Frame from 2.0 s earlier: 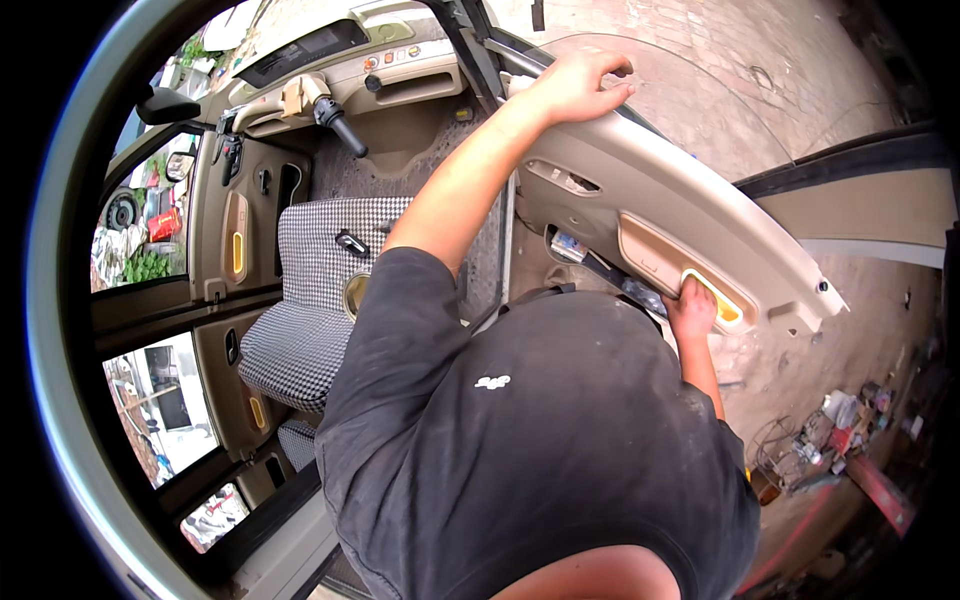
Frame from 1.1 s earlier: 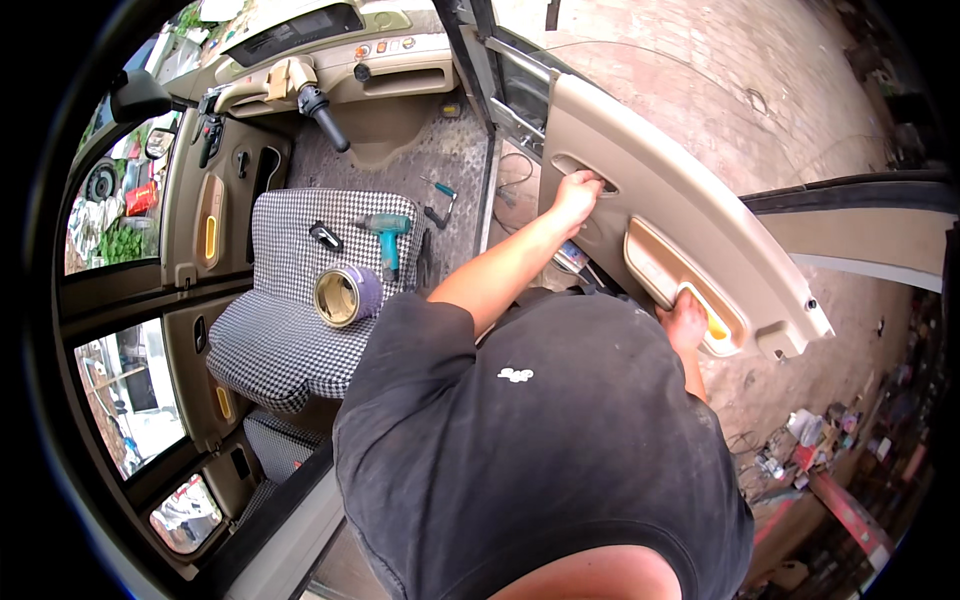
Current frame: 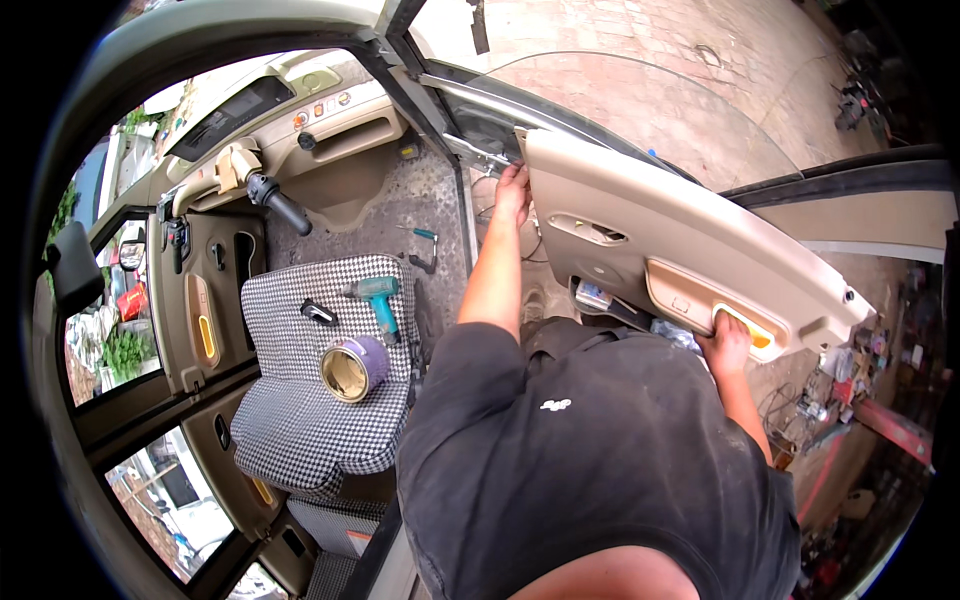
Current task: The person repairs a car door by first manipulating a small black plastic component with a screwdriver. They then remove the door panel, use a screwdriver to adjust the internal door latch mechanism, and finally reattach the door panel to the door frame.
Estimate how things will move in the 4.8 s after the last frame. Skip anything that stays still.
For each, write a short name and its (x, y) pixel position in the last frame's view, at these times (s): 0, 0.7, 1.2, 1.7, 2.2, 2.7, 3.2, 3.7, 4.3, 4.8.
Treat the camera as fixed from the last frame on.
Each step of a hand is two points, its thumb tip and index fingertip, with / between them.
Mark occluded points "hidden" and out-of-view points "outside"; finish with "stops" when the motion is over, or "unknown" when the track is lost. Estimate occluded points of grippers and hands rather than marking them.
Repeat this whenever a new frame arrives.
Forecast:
beige door trim panel: (675, 249) (671, 253) (664, 253) (663, 254) (659, 256) (652, 262) (654, 259) (659, 246) (636, 225) (604, 224)
black cable with light-colored end: hidden hidden hidden hidden hidden hidden (552, 266) (505, 212) (504, 186) (472, 188)
left hand: (525, 164)/(530, 159) (551, 184)/(562, 181) (572, 185)/(580, 180) (570, 185)/(579, 180) (564, 183)/(573, 180) (554, 187)/(564, 182) (556, 180)/(566, 177) (451, 189)/(453, 183) (501, 180)/(510, 183) (476, 182)/(484, 189)
right hand: (705, 332)/(717, 320) (718, 342)/(738, 342) (710, 343)/(733, 341) (710, 342)/(731, 341) (709, 342)/(730, 341) (705, 342)/(725, 341) (703, 341)/(722, 340) (688, 332)/(703, 324) (652, 314)/(668, 301) (622, 304)/(640, 288)

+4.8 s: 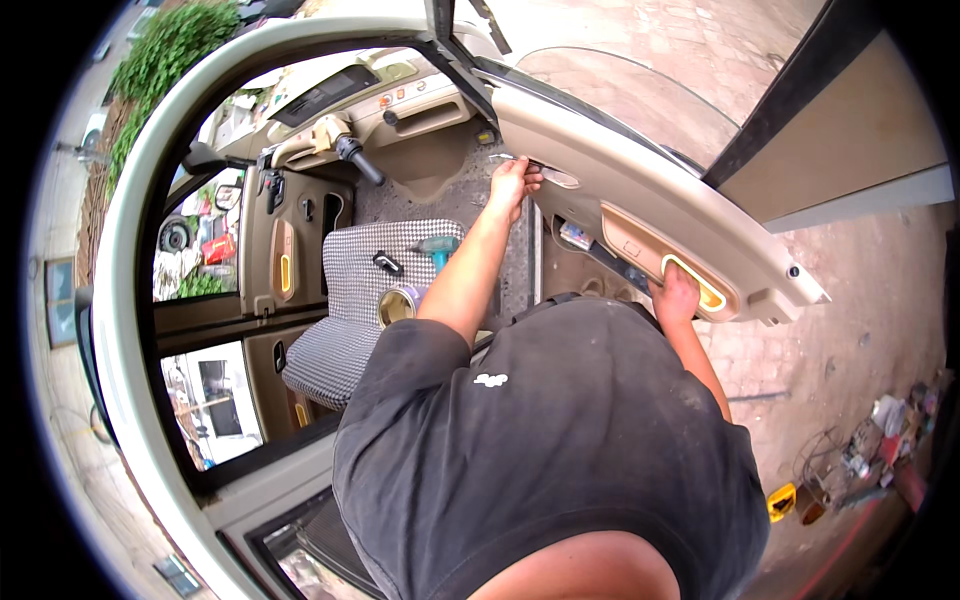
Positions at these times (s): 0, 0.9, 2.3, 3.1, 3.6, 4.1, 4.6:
beige door trim panel: (638, 204) (614, 183) (612, 175) (611, 189) (610, 181) stops
black cable with light-colored end: (521, 162) (527, 156) (543, 152) (531, 151) stops
left hand: (524, 157)/(531, 164) (534, 153)/(543, 153) (552, 151)/(558, 151) (537, 152)/(541, 151) stops
right hand: (651, 283)/(668, 268) (625, 262)/(642, 251) (629, 244)/(642, 230) (619, 244)/(632, 228) (613, 240)/(629, 228) (618, 247)/(634, 232) (619, 246)/(633, 235)

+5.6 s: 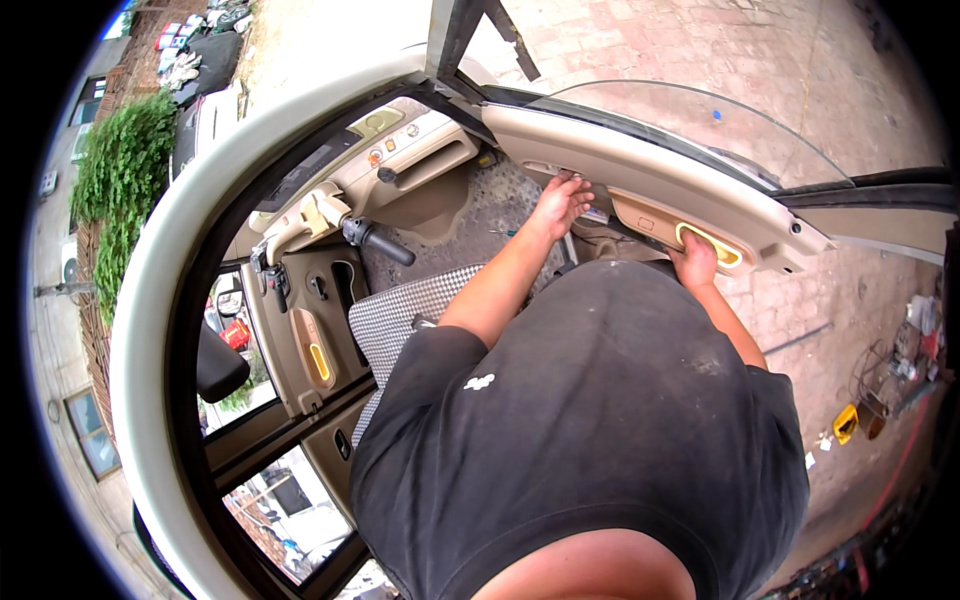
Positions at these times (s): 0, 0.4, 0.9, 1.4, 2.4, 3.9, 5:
beige door trim panel: (641, 184) (643, 181) (643, 180) (643, 182) (642, 192) (665, 230) (602, 237)
left hand: (577, 179)/(578, 172) (569, 186)/(569, 178) (568, 176)/(564, 172) (568, 174)/(567, 171) (533, 153)/(568, 162) (504, 138)/(534, 151) (517, 143)/(548, 159)
right hand: (670, 251)/(682, 237) (669, 252)/(681, 239) (670, 251)/(682, 237) (671, 251)/(682, 238) (662, 255)/(674, 237) (751, 278)/(782, 268) (773, 276)/(759, 264)

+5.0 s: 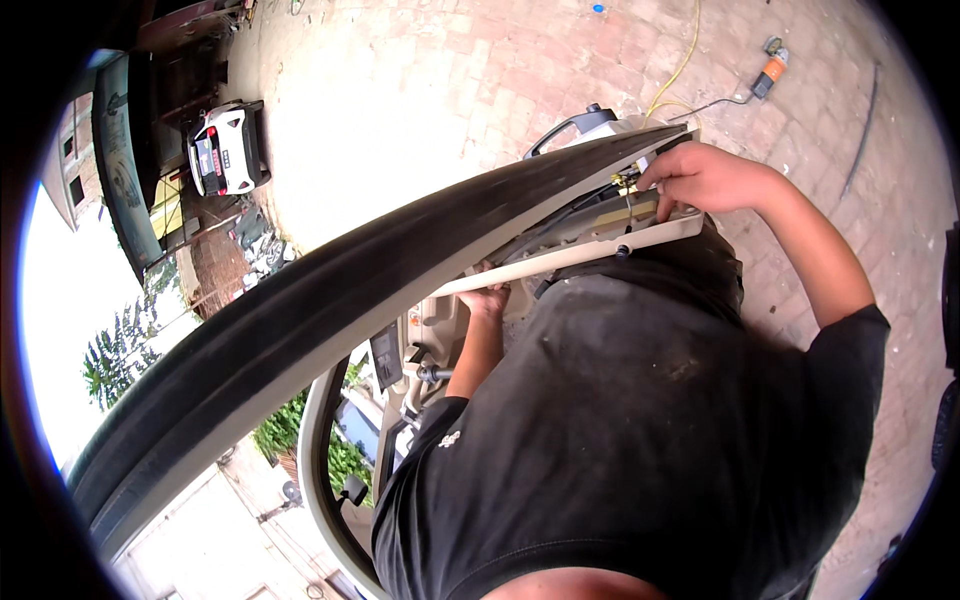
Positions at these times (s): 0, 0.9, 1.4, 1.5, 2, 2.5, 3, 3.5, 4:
beige door trim panel: (570, 255) (553, 249) (556, 238) (557, 238) (555, 240) (556, 241) (567, 245) (556, 250) (552, 247)
right hand: (668, 188)/(645, 193) (624, 202)/(631, 200) (633, 188)/(621, 172) (635, 190)/(615, 165) (649, 191)/(624, 185) (672, 185)/(656, 191) (666, 202)/(625, 199) (669, 206)/(630, 201) (636, 264)/(620, 241)

